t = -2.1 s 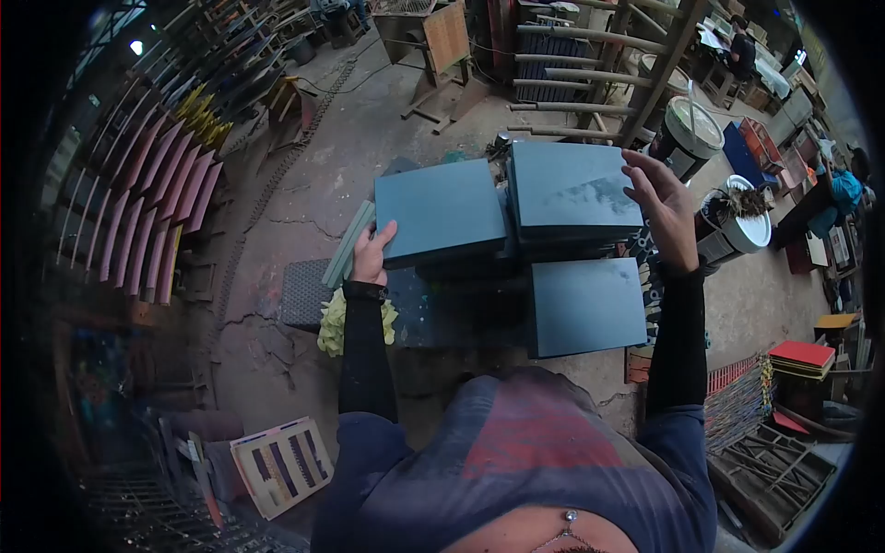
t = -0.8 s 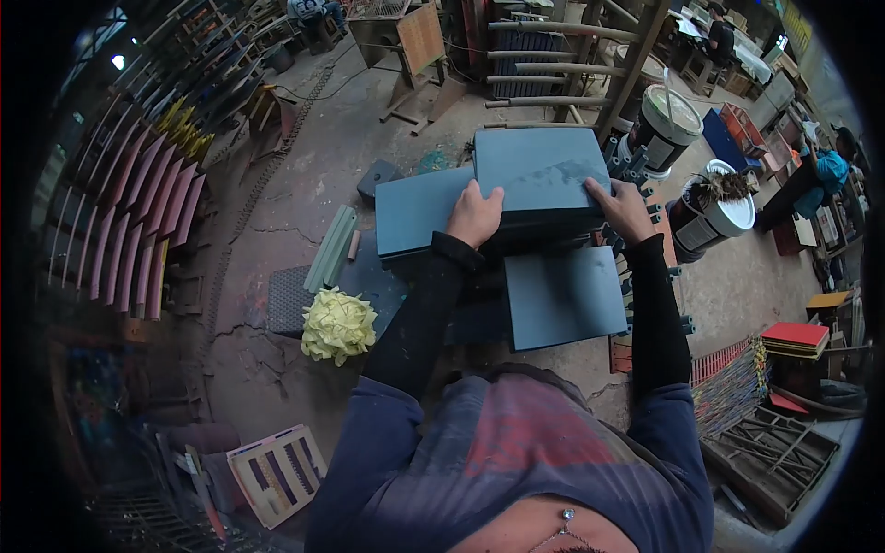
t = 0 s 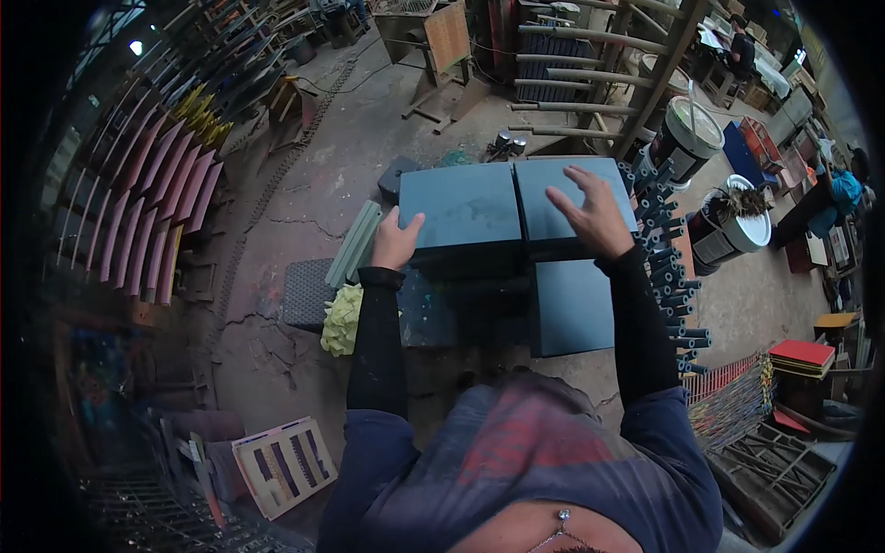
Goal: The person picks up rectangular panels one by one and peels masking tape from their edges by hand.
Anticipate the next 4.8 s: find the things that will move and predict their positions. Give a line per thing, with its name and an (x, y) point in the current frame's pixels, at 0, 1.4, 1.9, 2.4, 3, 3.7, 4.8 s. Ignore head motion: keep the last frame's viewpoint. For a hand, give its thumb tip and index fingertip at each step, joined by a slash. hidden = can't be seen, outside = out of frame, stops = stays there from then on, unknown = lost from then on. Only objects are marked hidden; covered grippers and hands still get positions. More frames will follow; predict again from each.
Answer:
gray rectangular panel with taped edges: (577, 306) (599, 300) (591, 304) stops
left hand: (423, 214)/(404, 209) (574, 329)/(530, 301) (561, 316)/(538, 303) unknown
right hand: (552, 194)/(570, 166) (634, 317)/(648, 294) (622, 303)/(633, 305) unknown

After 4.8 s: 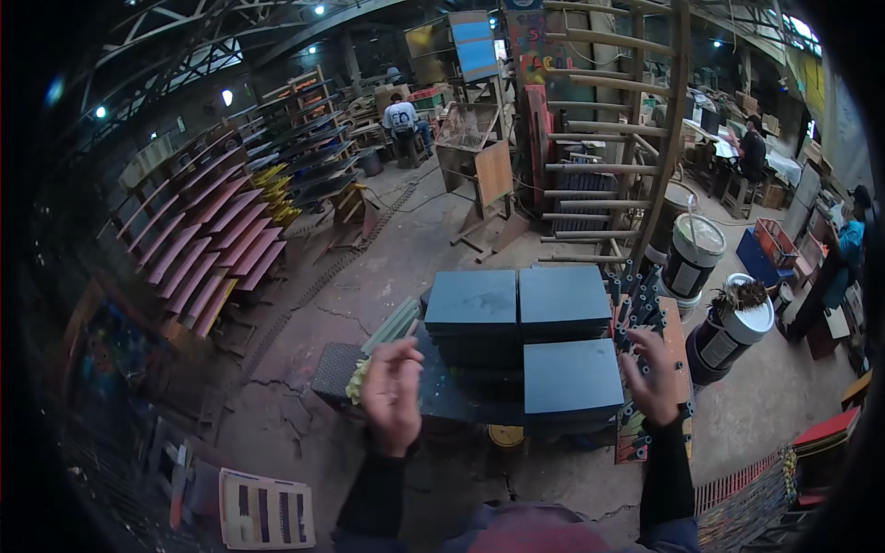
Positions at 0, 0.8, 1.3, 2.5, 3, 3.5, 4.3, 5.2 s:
gray rectangular panel with taped edges: (573, 376) (570, 375) (565, 363) (441, 462) (412, 476) (400, 488) (395, 485) (402, 482)
left hand: (409, 365)/(409, 344) (532, 402)/(520, 380) (514, 382)/(505, 359) (431, 439)/(431, 429) (406, 452)/(406, 450) (394, 462)/(394, 467) (390, 462)/(393, 464) (395, 462)/(400, 460)
right hand: (624, 360)/(632, 334) (600, 380)/(619, 370) (603, 380)/(616, 369) (408, 427)/(405, 419) (381, 435)/(376, 430) (366, 447)/(362, 441) (358, 449)/(361, 447) (376, 442)/(377, 439)

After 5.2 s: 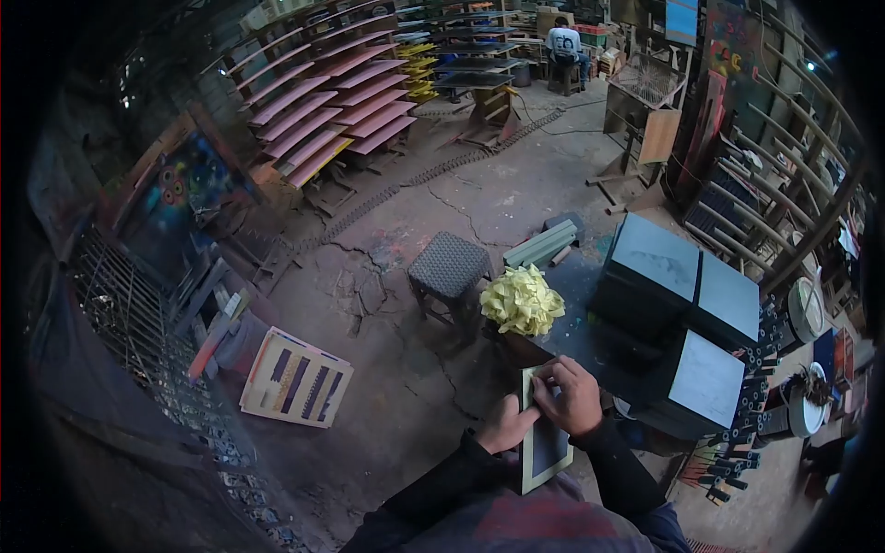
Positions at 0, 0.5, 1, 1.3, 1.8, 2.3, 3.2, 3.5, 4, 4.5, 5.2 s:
gray rectangular panel with taped edges: (546, 435) (543, 437) (542, 430) (539, 421) (523, 421) (513, 424) (513, 414) (503, 400) (438, 359) (417, 360) (369, 372)
long masking tape strip: hidden hidden hidden (551, 365) (564, 367) (596, 367) (592, 386) (573, 392) (529, 389) (533, 405) (611, 444)
left hand: (538, 406)/(538, 404) (533, 405)/(537, 399) (534, 406)/(539, 397) (525, 397)/(526, 381) (504, 397)/(504, 380) (492, 399)/(493, 383) (490, 391)/(490, 375) (475, 379)/(474, 362) (406, 345)/(404, 335) (379, 349)/(379, 342) (334, 373)/(326, 363)
right hand: (541, 382)/(546, 379) (536, 382)/(543, 373) (544, 374)/(550, 371) (560, 368)/(565, 369) (588, 363)/(583, 368) (635, 361)/(627, 364) (628, 404)/(622, 404) (612, 417)/(610, 419) (607, 439)/(607, 439) (625, 453)/(622, 452) (629, 445)/(632, 442)

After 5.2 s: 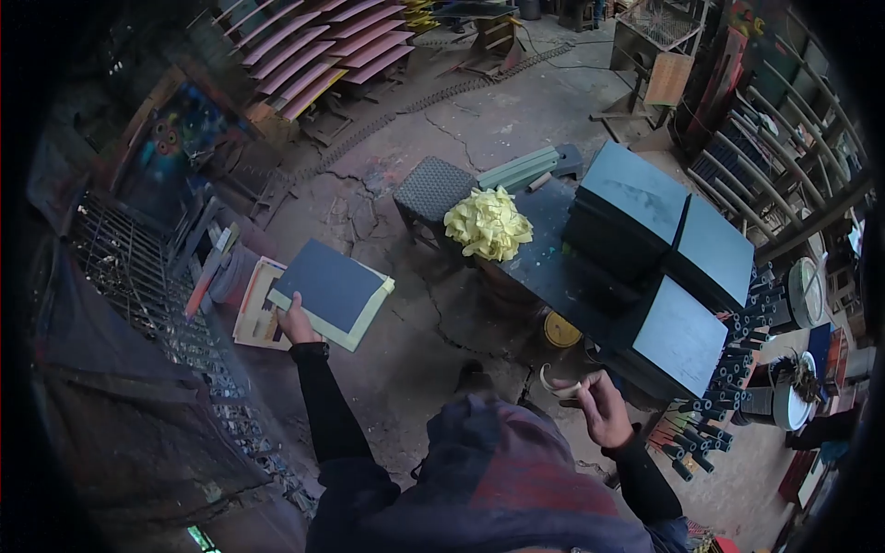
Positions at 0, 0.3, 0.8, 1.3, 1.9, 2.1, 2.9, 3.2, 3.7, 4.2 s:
gray rectangular panel with taped edges: (330, 292) (336, 287) (313, 280) (342, 236) (335, 215) (336, 215) (287, 218) (288, 231) (282, 245) (332, 225)
long masking tape strip: (559, 388) (540, 296) hidden hidden hidden hidden hidden hidden hidden hidden
masking tape strip: hidden hidden hidden hidden (409, 245) (406, 248) (400, 292) (505, 207) (473, 181) hidden
left hand: (296, 293)/(291, 285) (305, 286)/(298, 279) (283, 281)/(278, 277) (308, 232)/(306, 223) (299, 217)/(297, 207) (298, 215)/(299, 206) (258, 228)/(251, 229) (257, 242)/(253, 242) (251, 253)/(245, 255) (293, 227)/(288, 220)
right hand: (578, 393)/(583, 391) (556, 301)/(552, 304) (477, 257)/(480, 241) (454, 246)/(455, 234) (409, 253)/(416, 262) (408, 257)/(413, 268) (432, 308)/(435, 316) (508, 221)/(514, 209) (448, 250)/(470, 208) (460, 187)/(473, 158)

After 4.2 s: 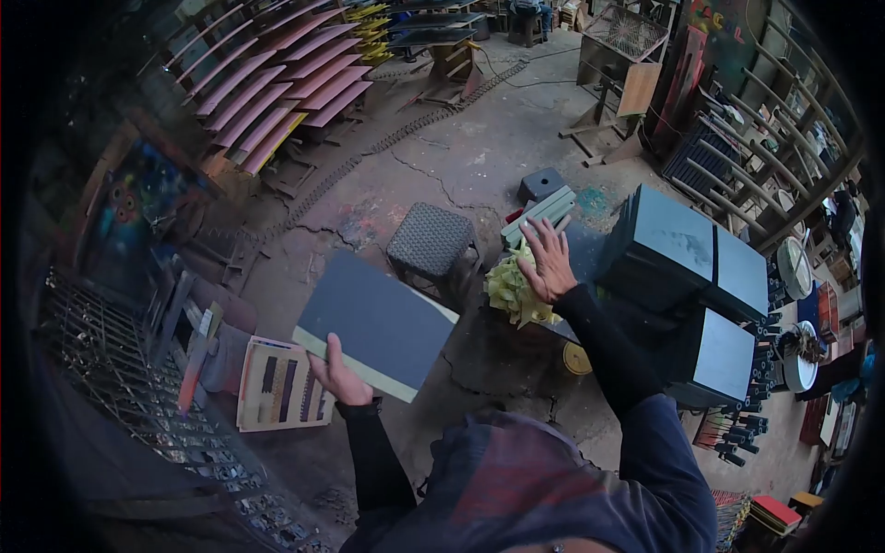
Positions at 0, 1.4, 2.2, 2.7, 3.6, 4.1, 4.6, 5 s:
gray rectangular panel with taped edges: (375, 325) (532, 325) (614, 337) (625, 336) (618, 331) (614, 327) stops
left hand: (327, 337)/(314, 324) (491, 319)/(481, 295) (568, 331)/(557, 304) (584, 339)/(572, 310) unknown
right hand: (520, 260)/(526, 224) (589, 307)/(594, 294) (669, 331)/(664, 329) (677, 333)/(674, 330) (687, 373)/(698, 366) (677, 334)/(680, 330) (679, 329)/(679, 329) (691, 330)/(693, 331)

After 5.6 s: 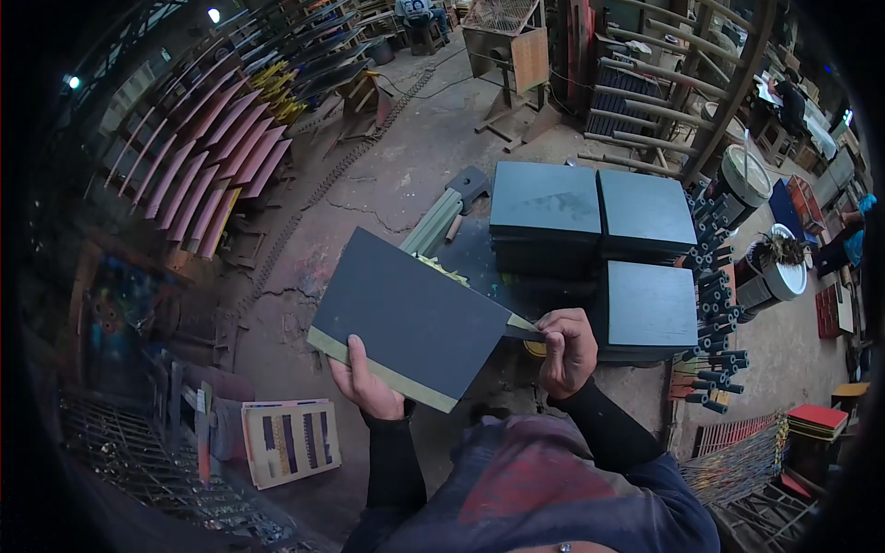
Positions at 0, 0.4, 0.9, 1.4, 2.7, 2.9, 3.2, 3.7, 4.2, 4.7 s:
gray rectangular panel with taped edges: (407, 321) (341, 343) (333, 376) (369, 355) (421, 322) (434, 329) (472, 332) (492, 314) (550, 361) (603, 372)
short masking tape scrap: (523, 328) (502, 310) (431, 292) hidden hidden hidden hidden hidden hidden hidden
left hand: (354, 338)/(340, 316) (298, 366)/(288, 350) (287, 394)/(291, 373) (317, 365)/(318, 341) (370, 322)/(362, 303) (393, 325)/(383, 306) (440, 329)/(430, 306) (331, 348)/(421, 325) (537, 361)/(537, 339) (587, 368)/(591, 361)
right hand: (551, 330)/(547, 329) (511, 294)/(511, 299) (430, 300)/(429, 291) (430, 288)/(432, 295) (512, 354)/(504, 335) (530, 330)/(524, 319) (549, 289)/(547, 272) (571, 291)/(555, 268) (590, 308)/(602, 277) (661, 318)/(658, 301)

